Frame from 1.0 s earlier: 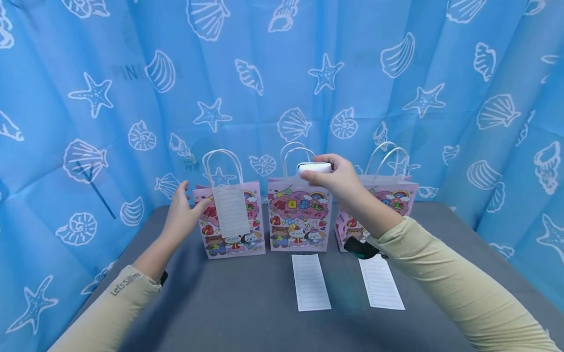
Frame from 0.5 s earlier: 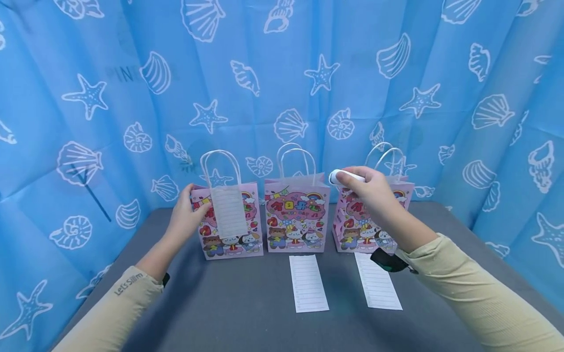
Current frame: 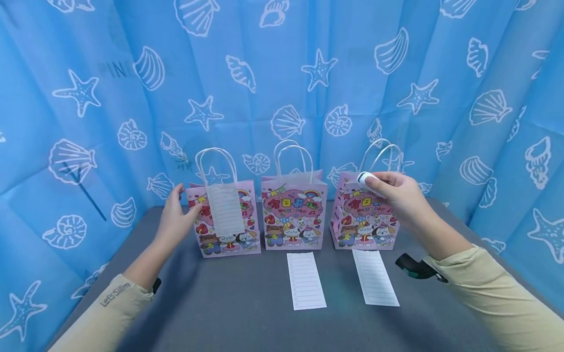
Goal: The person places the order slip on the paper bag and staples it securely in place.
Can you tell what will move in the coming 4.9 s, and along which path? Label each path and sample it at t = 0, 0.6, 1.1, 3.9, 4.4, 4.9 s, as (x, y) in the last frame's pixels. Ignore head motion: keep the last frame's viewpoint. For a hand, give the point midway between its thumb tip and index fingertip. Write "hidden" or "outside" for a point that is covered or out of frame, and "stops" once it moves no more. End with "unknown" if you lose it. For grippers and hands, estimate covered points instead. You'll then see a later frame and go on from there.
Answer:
white stapler: (369, 180) (402, 192) (421, 205) hidden hidden (431, 266)
left hand: (195, 192) (190, 208) (199, 224) (258, 265) (269, 271) (275, 273)
right hand: (371, 178) (401, 184) (422, 195) unknown

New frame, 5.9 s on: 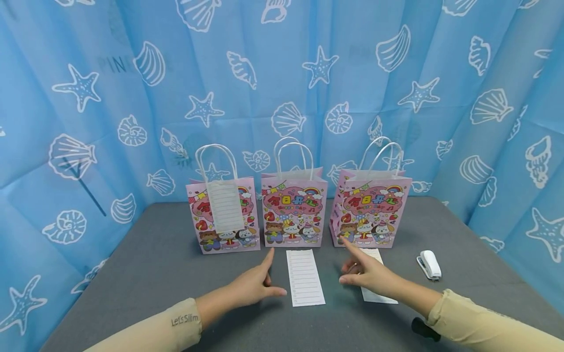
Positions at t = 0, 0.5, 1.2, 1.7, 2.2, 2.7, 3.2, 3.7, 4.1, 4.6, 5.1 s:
white lined order slip: (305, 277) (305, 277) (304, 276) (305, 276) (304, 276) (301, 262) (301, 249) (303, 238) (302, 227) (301, 218) (300, 210)
left hand: (286, 270) (292, 271) (296, 268) (295, 266) (297, 268) (295, 254) (296, 242) (296, 233) (292, 215) (287, 182) (287, 175)
right hand: (345, 257) (324, 264) (317, 268) (316, 271) (316, 271) (320, 243) (320, 229) (321, 216) (320, 209) (320, 198) (319, 192)

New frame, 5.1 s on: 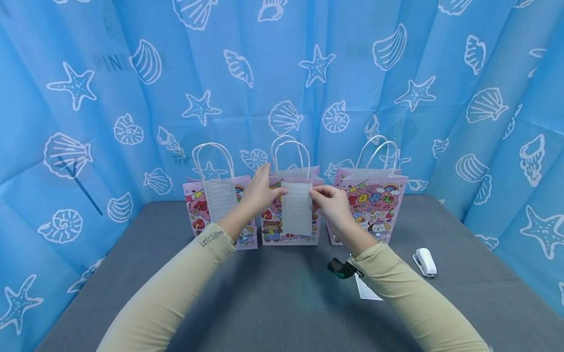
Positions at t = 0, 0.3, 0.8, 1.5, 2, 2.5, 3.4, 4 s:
right hand: (316, 190) (313, 188) (312, 181) (310, 176) (311, 178) (310, 172) (374, 186) (413, 192)

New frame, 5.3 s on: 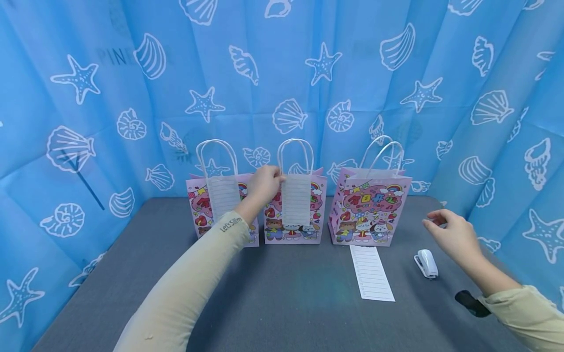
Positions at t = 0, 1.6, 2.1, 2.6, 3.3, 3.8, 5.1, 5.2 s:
white stapler: (426, 264) hidden hidden (419, 260) (414, 248) (413, 240) (402, 226) (401, 226)

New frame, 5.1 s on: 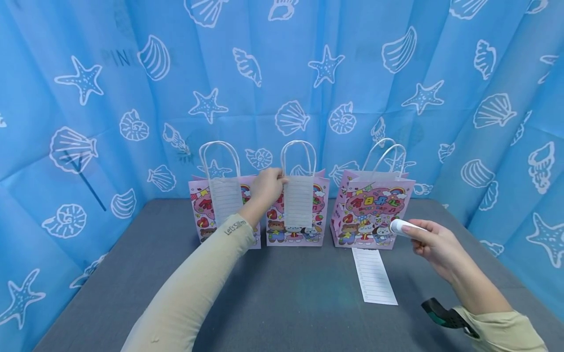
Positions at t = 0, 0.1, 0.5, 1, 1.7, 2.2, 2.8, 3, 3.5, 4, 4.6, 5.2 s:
white stapler: (406, 229) (405, 229) (401, 217) (393, 212) (379, 203) (364, 198) (342, 189) (336, 184) (320, 176) (306, 172) (296, 173) (294, 178)
right hand: (409, 225) (408, 224) (406, 213) (405, 200) (380, 199) (367, 193) (345, 185) (339, 183) (319, 176) (308, 173) (297, 177) (294, 182)

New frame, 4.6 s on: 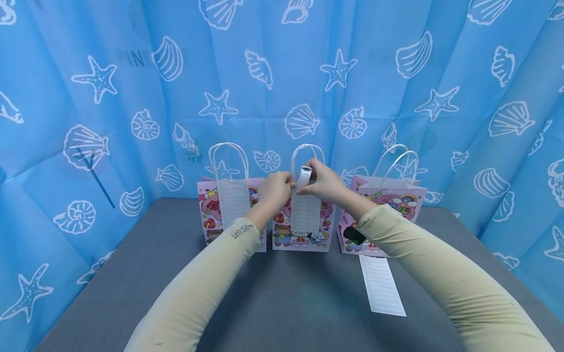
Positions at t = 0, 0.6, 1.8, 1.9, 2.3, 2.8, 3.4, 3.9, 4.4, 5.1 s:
white stapler: (305, 177) (302, 181) (304, 179) (305, 179) (305, 179) (308, 180) (320, 161) (361, 166) (391, 186) (423, 200)
left hand: (300, 186) (300, 186) (302, 184) (302, 184) (304, 181) (307, 182) (297, 176) (289, 171) (282, 173) (277, 186)
right hand: (306, 181) (303, 186) (304, 185) (304, 185) (304, 184) (307, 185) (319, 162) (362, 161) (391, 180) (420, 195)

